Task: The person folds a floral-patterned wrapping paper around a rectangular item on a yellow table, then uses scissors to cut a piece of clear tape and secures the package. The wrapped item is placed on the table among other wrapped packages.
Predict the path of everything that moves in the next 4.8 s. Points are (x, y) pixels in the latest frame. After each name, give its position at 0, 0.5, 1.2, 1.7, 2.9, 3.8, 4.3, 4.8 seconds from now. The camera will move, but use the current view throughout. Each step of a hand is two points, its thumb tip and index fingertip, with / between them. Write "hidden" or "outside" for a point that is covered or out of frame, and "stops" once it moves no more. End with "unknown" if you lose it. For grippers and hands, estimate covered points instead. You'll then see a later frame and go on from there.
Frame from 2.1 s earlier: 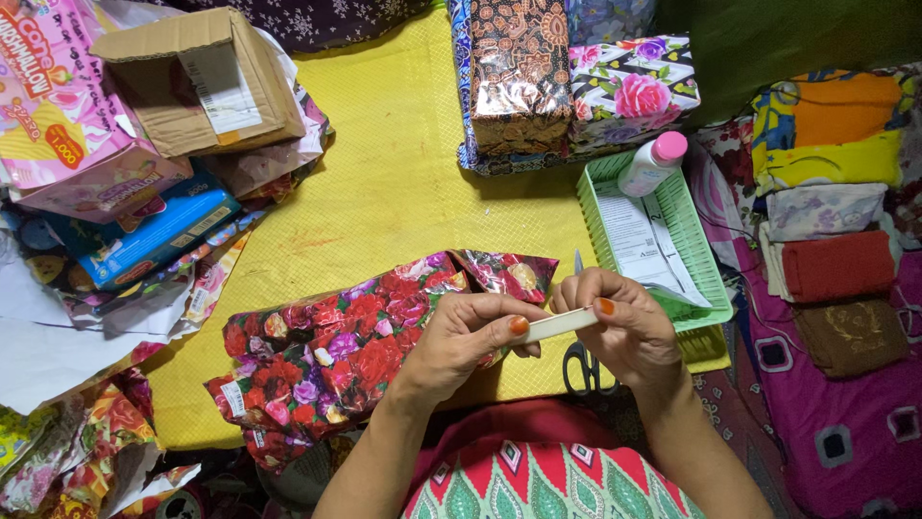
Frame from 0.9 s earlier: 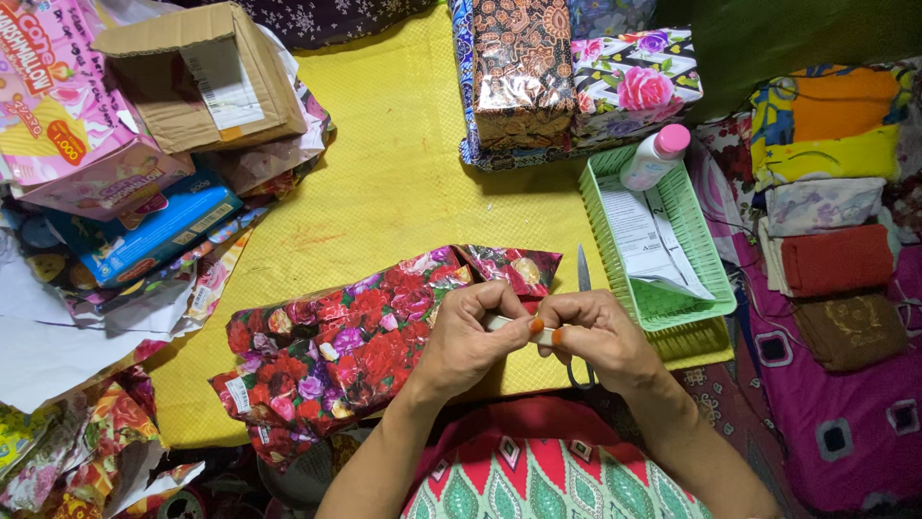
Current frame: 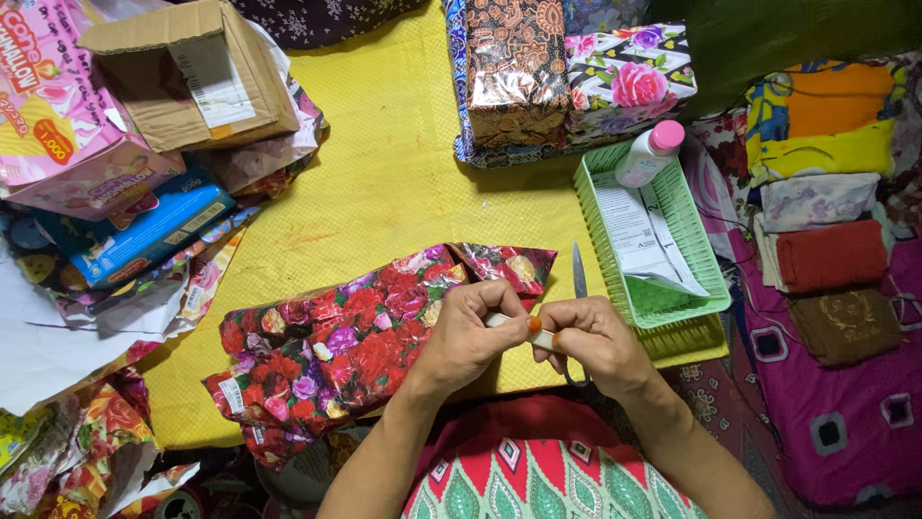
roll of clear tape: (527, 332) (534, 334) (572, 267) (574, 272) (550, 291) (574, 285) (589, 278) (606, 256)
left hand: (532, 324)/(517, 332) (515, 301)/(511, 305) (530, 294)/(529, 277) (540, 304)/(529, 286) (533, 318)/(541, 295) (531, 325)/(533, 311) (517, 319)/(517, 309) (500, 297)/(500, 290)
right hand: (556, 339)/(542, 353) (559, 353)/(526, 340) (542, 312)/(539, 275) (546, 311)/(544, 277) (568, 317)/(542, 269) (585, 285)/(565, 253) (614, 269)/(590, 246) (644, 262)/(627, 231)

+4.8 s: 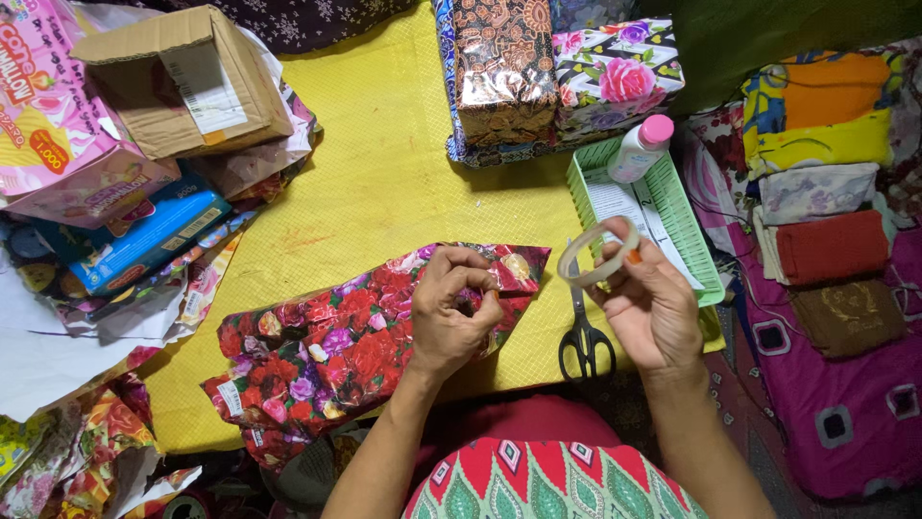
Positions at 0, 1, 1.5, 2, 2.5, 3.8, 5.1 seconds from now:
roll of clear tape: (598, 251) (640, 254) (642, 248) (643, 245) (650, 247) (631, 255) (641, 260)
black-handled scissors: (581, 320) (581, 320) (581, 320) (581, 320) (581, 320) (581, 320) (636, 322)
left hand: (492, 293)/(491, 286) (519, 275)/(516, 268) (541, 261)/(539, 254) (508, 230)/(505, 231) (491, 228)/(484, 228) (517, 302)/(523, 298) (511, 294)/(534, 261)
right hand: (635, 256)/(619, 225) (665, 251)/(660, 236) (654, 242)/(652, 231) (635, 268)/(637, 250) (688, 253)/(678, 262) (647, 231)/(640, 226) (575, 356)/(597, 319)

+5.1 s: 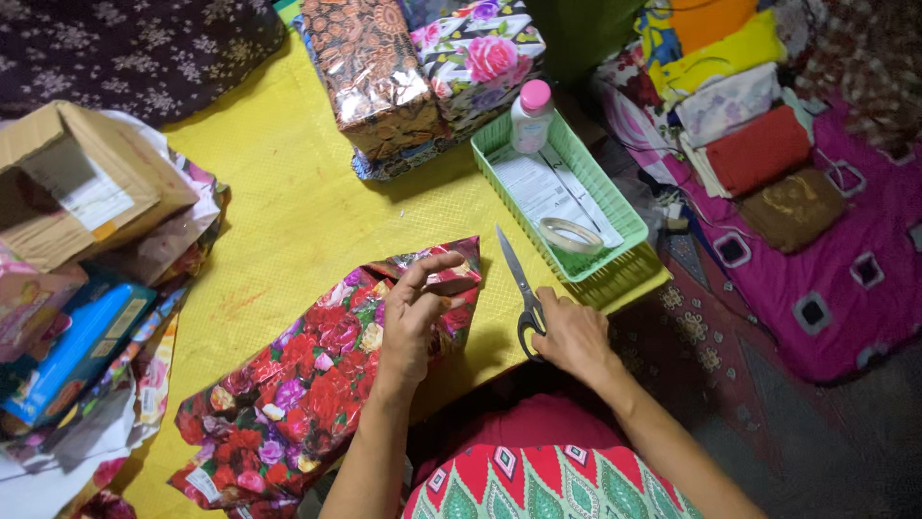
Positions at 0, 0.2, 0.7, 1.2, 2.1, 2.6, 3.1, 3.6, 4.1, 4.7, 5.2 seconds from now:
black-handled scissors: (529, 300) (528, 316) (565, 363) (552, 328) (550, 299) (525, 292) (522, 292) (517, 305) (499, 320) stops
left hand: (442, 300)/(455, 261) (439, 308)/(464, 261) (428, 275)/(427, 285) (443, 280)/(420, 279) (447, 279)/(424, 282) (426, 290)/(403, 293) (398, 321)/(386, 305) (366, 325)/(370, 313) (401, 332)/(403, 321) (415, 331)/(413, 319) (426, 306)/(418, 291)
right hand: (536, 336)/(545, 295) (540, 350)/(539, 323) (566, 404)/(563, 375) (570, 363)/(547, 329) (561, 316)/(541, 303) (524, 324)/(538, 293) (525, 325)/(535, 282) (526, 334)/(533, 300) (468, 344)/(452, 286) (467, 305)/(463, 299) (536, 258)/(537, 254)

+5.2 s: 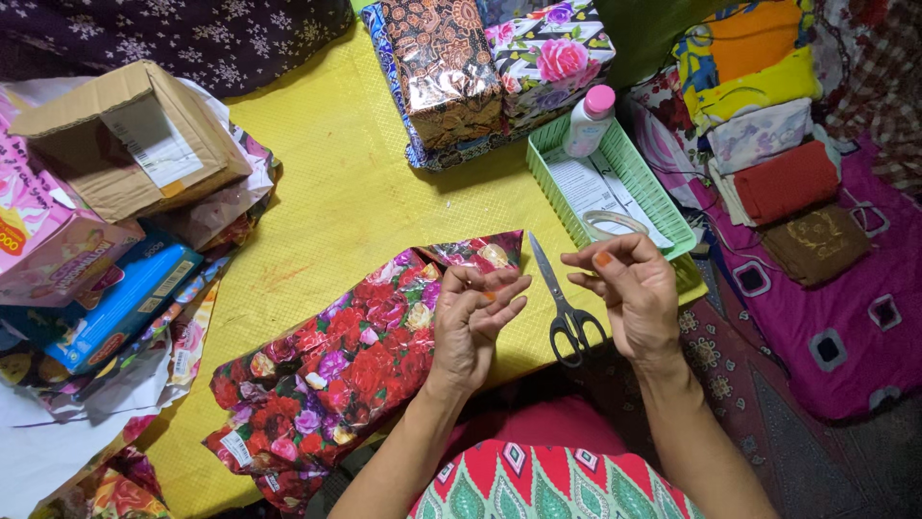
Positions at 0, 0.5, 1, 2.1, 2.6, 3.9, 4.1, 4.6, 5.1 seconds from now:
left hand: (487, 291)/(481, 277) (501, 283)/(490, 275) (552, 313)/(550, 287) (477, 311)/(481, 291) (486, 305)/(484, 293) (378, 314)/(385, 308) (374, 315)/(381, 309) (383, 321)/(388, 314) (384, 321)/(391, 315)
right hand: (603, 254)/(603, 250) (644, 252)/(645, 254) (565, 301)/(563, 293) (501, 305)/(500, 303) (525, 281)/(518, 278) (477, 273)/(490, 271) (484, 276)/(493, 249) (487, 237)/(494, 243) (493, 267)/(497, 236)

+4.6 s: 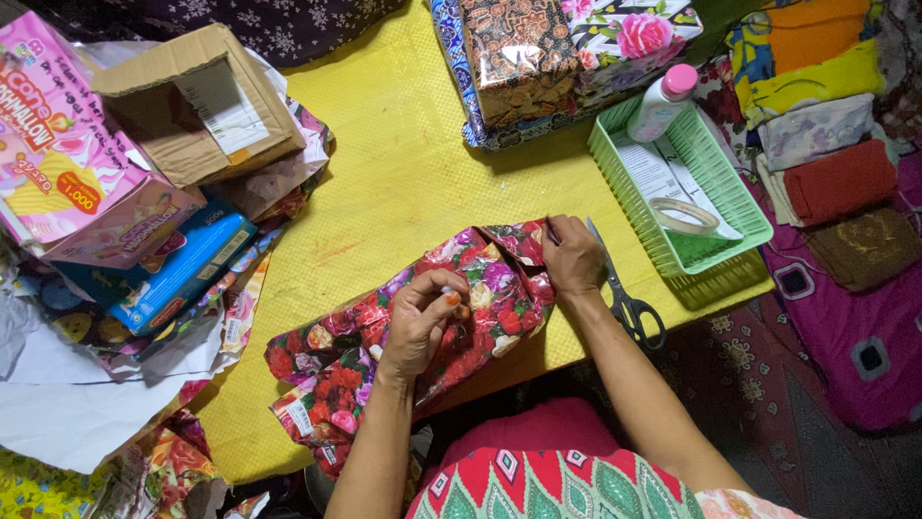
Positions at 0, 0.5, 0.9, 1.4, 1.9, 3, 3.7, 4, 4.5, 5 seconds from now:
package in red floral wrapping paper: (412, 330) (408, 326) (407, 325) (406, 325) (399, 328) (388, 339) (379, 350) (375, 351) (368, 357) (357, 360)
left hand: (455, 297)/(459, 290) (458, 296)/(462, 291) (463, 297)/(466, 293) (463, 298)/(466, 293) (466, 298)/(469, 293) (483, 281)/(482, 268) (509, 291)/(497, 295) (505, 308)/(492, 304) (495, 313)/(480, 311) (468, 302)/(460, 306)
right hand: (544, 221)/(550, 227) (549, 252)/(555, 221) (542, 273)/(536, 243) (537, 253)/(559, 222) (513, 274)/(510, 272) (505, 284)/(501, 261) (495, 310)/(498, 303) (526, 318)/(512, 296) (505, 306)/(498, 311) (475, 320)/(474, 323)

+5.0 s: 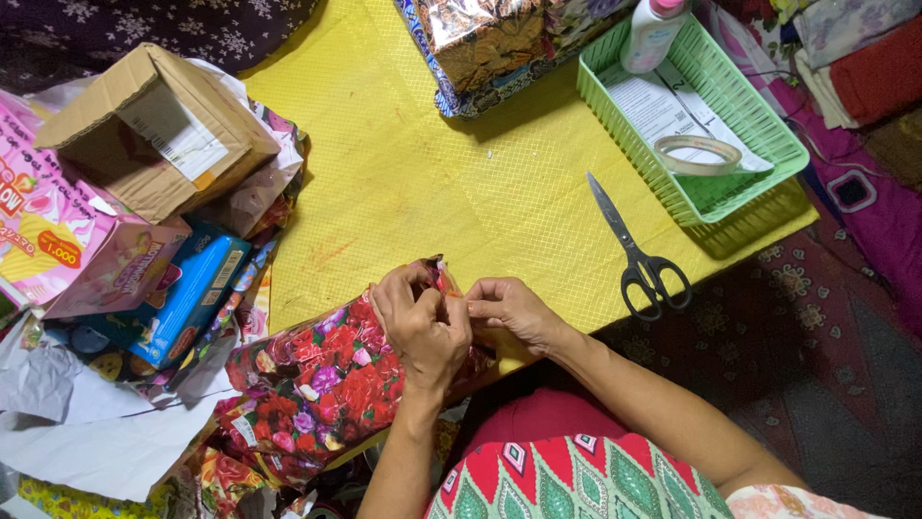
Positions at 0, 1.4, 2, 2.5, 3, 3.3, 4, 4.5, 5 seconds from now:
black-handled scissors: (637, 257) (637, 257) (637, 257) (619, 253) (599, 287) (588, 303) (564, 320) (542, 331) (585, 282)
package in red floral wrapping paper: (350, 368) (322, 373) (327, 363) (376, 313) (370, 303) (370, 304) (367, 312) stops
left hand: (449, 294)/(443, 299) (406, 305)/(401, 304) (421, 304)/(412, 299) (482, 240)/(475, 235) (472, 227)/(462, 231) (475, 228)/(460, 237) (481, 232)/(462, 244) (479, 234)/(462, 244) (465, 250)/(467, 242)
right hand: (467, 307)/(467, 310) (450, 306)/(456, 305) (599, 266)/(614, 234) (630, 285)/(638, 249) (606, 306)/(595, 280) (606, 350)/(609, 302) (578, 371)/(587, 321) (545, 375)/(558, 332) (584, 323)/(596, 283)

